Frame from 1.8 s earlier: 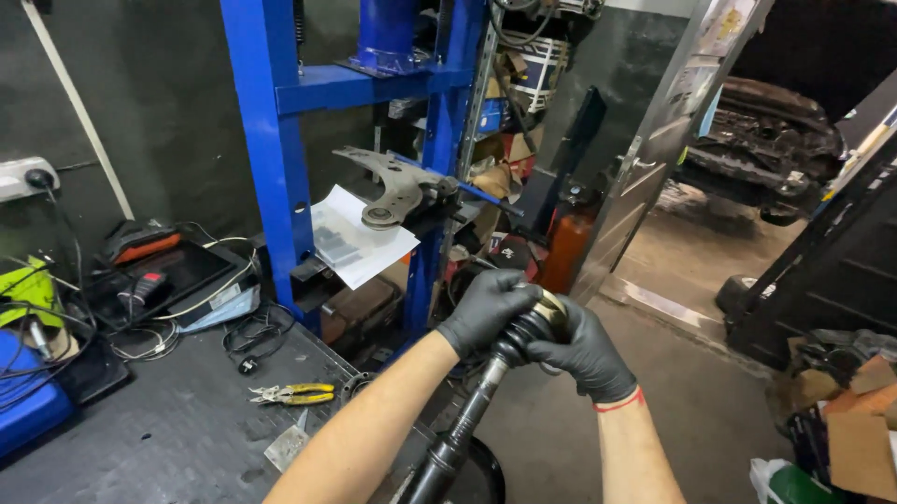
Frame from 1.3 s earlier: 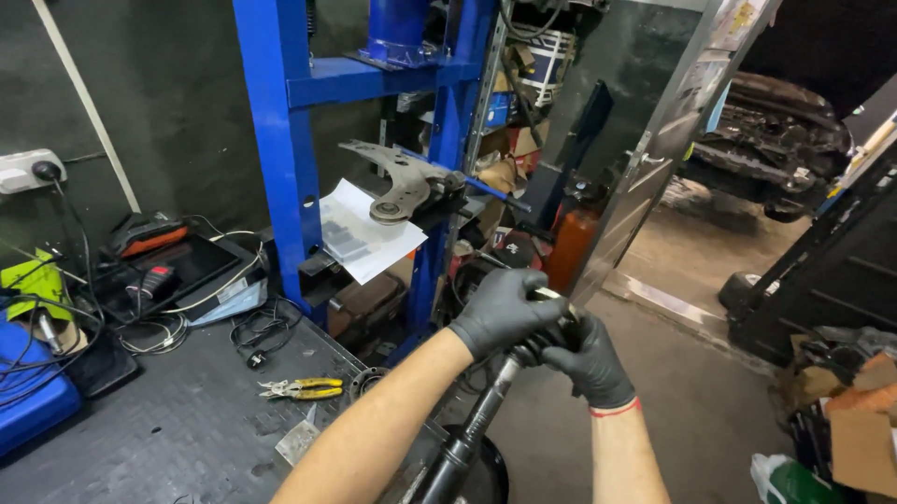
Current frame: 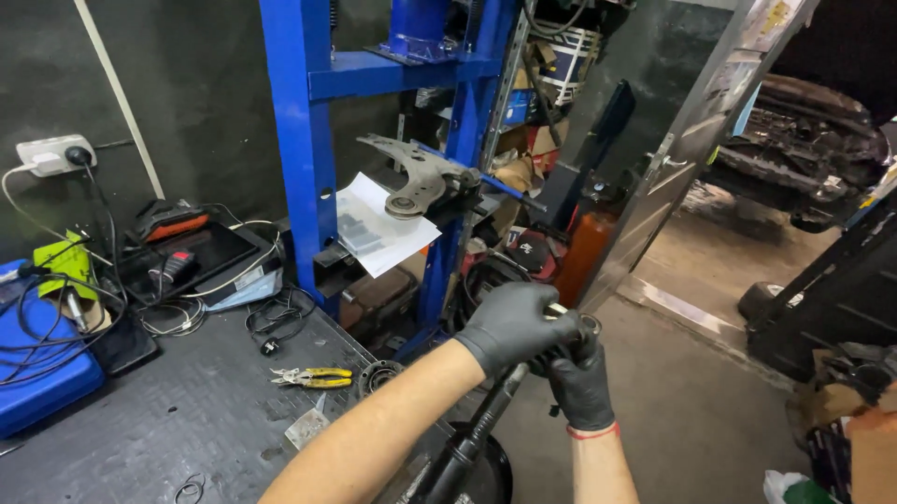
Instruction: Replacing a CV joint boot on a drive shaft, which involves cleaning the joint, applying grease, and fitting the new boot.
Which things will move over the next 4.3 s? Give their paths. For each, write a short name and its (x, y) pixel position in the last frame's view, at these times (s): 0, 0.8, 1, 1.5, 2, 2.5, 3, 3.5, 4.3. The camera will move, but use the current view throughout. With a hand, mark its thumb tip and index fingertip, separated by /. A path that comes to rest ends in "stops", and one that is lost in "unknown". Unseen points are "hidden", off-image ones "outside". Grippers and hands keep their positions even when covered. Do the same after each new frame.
black rubber CV boot with gold metal flange: (561, 336) (544, 335) (546, 334) (554, 346) (548, 344) (538, 342) (546, 320) (552, 312) (694, 268)
left hand: (579, 317)/(538, 322) (546, 300)/(547, 311) (544, 298)/(546, 311) (556, 316)/(533, 328) (556, 322)/(530, 334) (535, 311)/(524, 320) (537, 282)/(545, 288) (555, 267)/(555, 279) (508, 415)/(500, 421)
right hand: (555, 358)/(561, 317) (505, 352)/(534, 349) (512, 350)/(531, 339) (546, 361)/(556, 319) (555, 366)/(553, 326) (527, 358)/(538, 340) (529, 324)/(555, 302) (575, 336)/(565, 325) (617, 263)/(628, 278)

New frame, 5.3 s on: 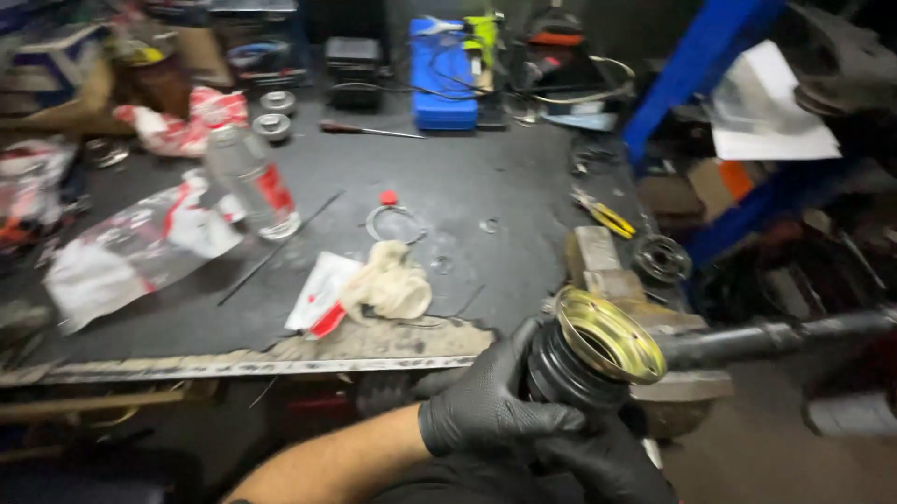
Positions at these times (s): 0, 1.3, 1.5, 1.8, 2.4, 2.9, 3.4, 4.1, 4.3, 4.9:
black rubber CV boot with gold metal flange: (589, 357) (494, 293) (493, 292) (486, 286) (481, 289) (465, 291) (480, 296) (468, 322) (453, 338) (440, 341)
large silver metal boot clamp band: (395, 225) (418, 243) (424, 283) (486, 289) (478, 296) (479, 298) (498, 312) (474, 319) (468, 336) (458, 335)
left hand: (576, 418)/(573, 324) (408, 267)/(410, 264) (413, 308)/(419, 304) (461, 321)/(467, 310) (489, 346)/(468, 327) (487, 342)/(469, 339) (484, 356)/(474, 346) (456, 311)/(473, 278) (446, 306)/(462, 304) (443, 301)/(458, 302)
right hand: outside/(554, 457) (533, 284)/(517, 268) (528, 284)/(521, 265) (520, 307)/(509, 273) (508, 308)/(487, 295) (490, 306)/(489, 294) (526, 298)/(500, 283) (489, 328)/(459, 309) (486, 331)/(462, 307) (478, 349)/(462, 301)

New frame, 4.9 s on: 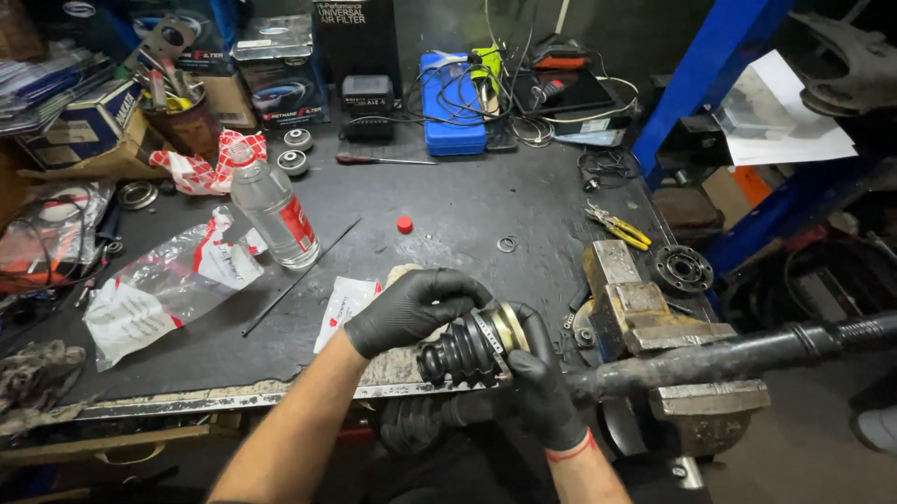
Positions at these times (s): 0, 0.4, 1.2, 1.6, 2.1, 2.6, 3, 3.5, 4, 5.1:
black rubber CV boot with gold metal flange: (474, 346) (489, 335) (894, 314) outside outside outside outside outside (676, 357) (799, 317)
large silver metal boot clamp band: (491, 340) (502, 338) (842, 328) outside outside outside outside outside (811, 296) (533, 289)
left hand: (474, 306)/(489, 307) (499, 389)/(492, 298) outside/(883, 260) outside outside outside outside outside (770, 266)/(811, 244) (802, 278)/(831, 236)
right hand: (513, 352)/(493, 306) (521, 340)/(503, 300) outside outside outside outside outside outside (896, 362)/(848, 343) (809, 394)/(799, 358)

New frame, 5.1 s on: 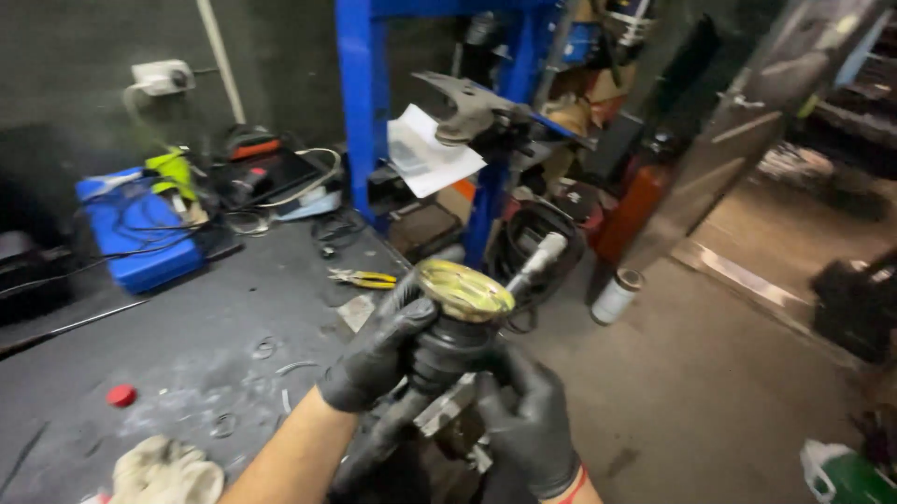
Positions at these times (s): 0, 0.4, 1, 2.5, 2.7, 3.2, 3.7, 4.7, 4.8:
black rubber CV boot with gold metal flange: (455, 325) (581, 204) (609, 194) (584, 211) (585, 210) (580, 221) (577, 212) (583, 221) (583, 226)
left hand: (432, 304)/(451, 256) (573, 186)/(562, 122) (614, 170)/(606, 133) (557, 227)/(553, 227) (550, 220)/(549, 223) (545, 234)/(543, 232) (543, 212)/(557, 224) (589, 180)/(593, 177) (580, 192)/(576, 189)
right hand: (487, 374)/(472, 351) (587, 279)/(624, 229) (605, 233)/(643, 196) (568, 226)/(577, 223) (590, 220)/(572, 184) (589, 223)/(572, 188) (579, 225)/(563, 195) (559, 216)/(576, 217) (560, 210)/(576, 217)

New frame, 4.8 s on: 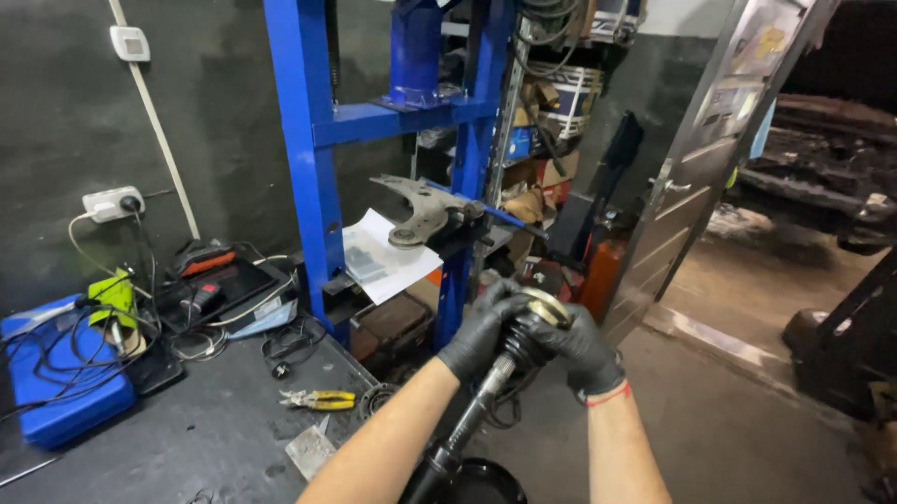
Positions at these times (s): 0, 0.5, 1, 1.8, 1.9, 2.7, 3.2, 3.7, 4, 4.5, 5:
black rubber CV boot with gold metal flange: (533, 329) (533, 329) (540, 338) (542, 343) (539, 339) (531, 338) (535, 343) (526, 332) (536, 344) (502, 364) (502, 364)
left hand: (525, 292)/(522, 290) (539, 304)/(522, 304) (546, 303)/(519, 315) (548, 315)/(526, 324) (541, 311)/(522, 318) (521, 307)/(518, 315) (540, 314)/(523, 323) (519, 296)/(522, 306) (540, 300)/(537, 317) (654, 334)/(645, 287) outside
right hand: (506, 316)/(522, 321) (527, 350)/(526, 321) (530, 355)/(537, 327) (533, 364)/(537, 335) (520, 360)/(527, 341) (503, 352)/(509, 339) (520, 359)/(524, 319) (491, 349)/(508, 327) (533, 329)/(538, 317) (695, 391)/(716, 326) outside

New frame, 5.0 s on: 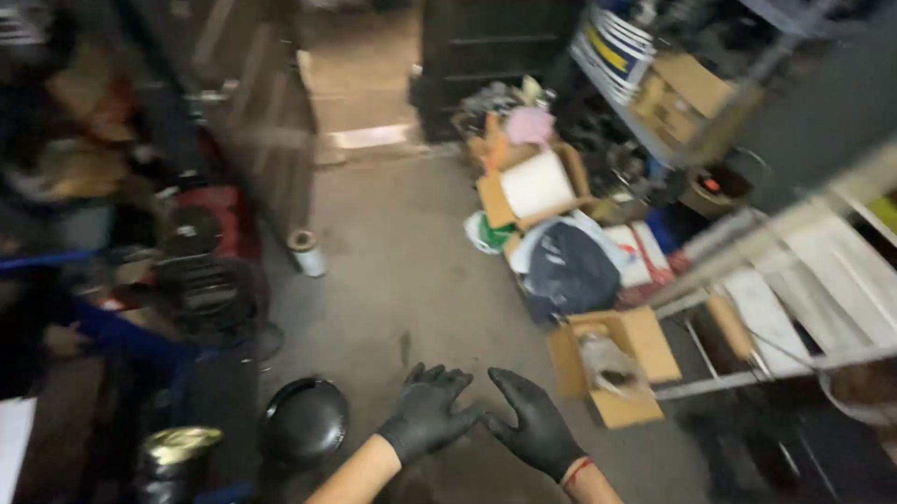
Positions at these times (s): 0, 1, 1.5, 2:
left hand: (481, 409)/(470, 378) (803, 423)/(786, 429) outside outside
right hand: (484, 418)/(491, 373) (771, 440)/(786, 444) outside outside

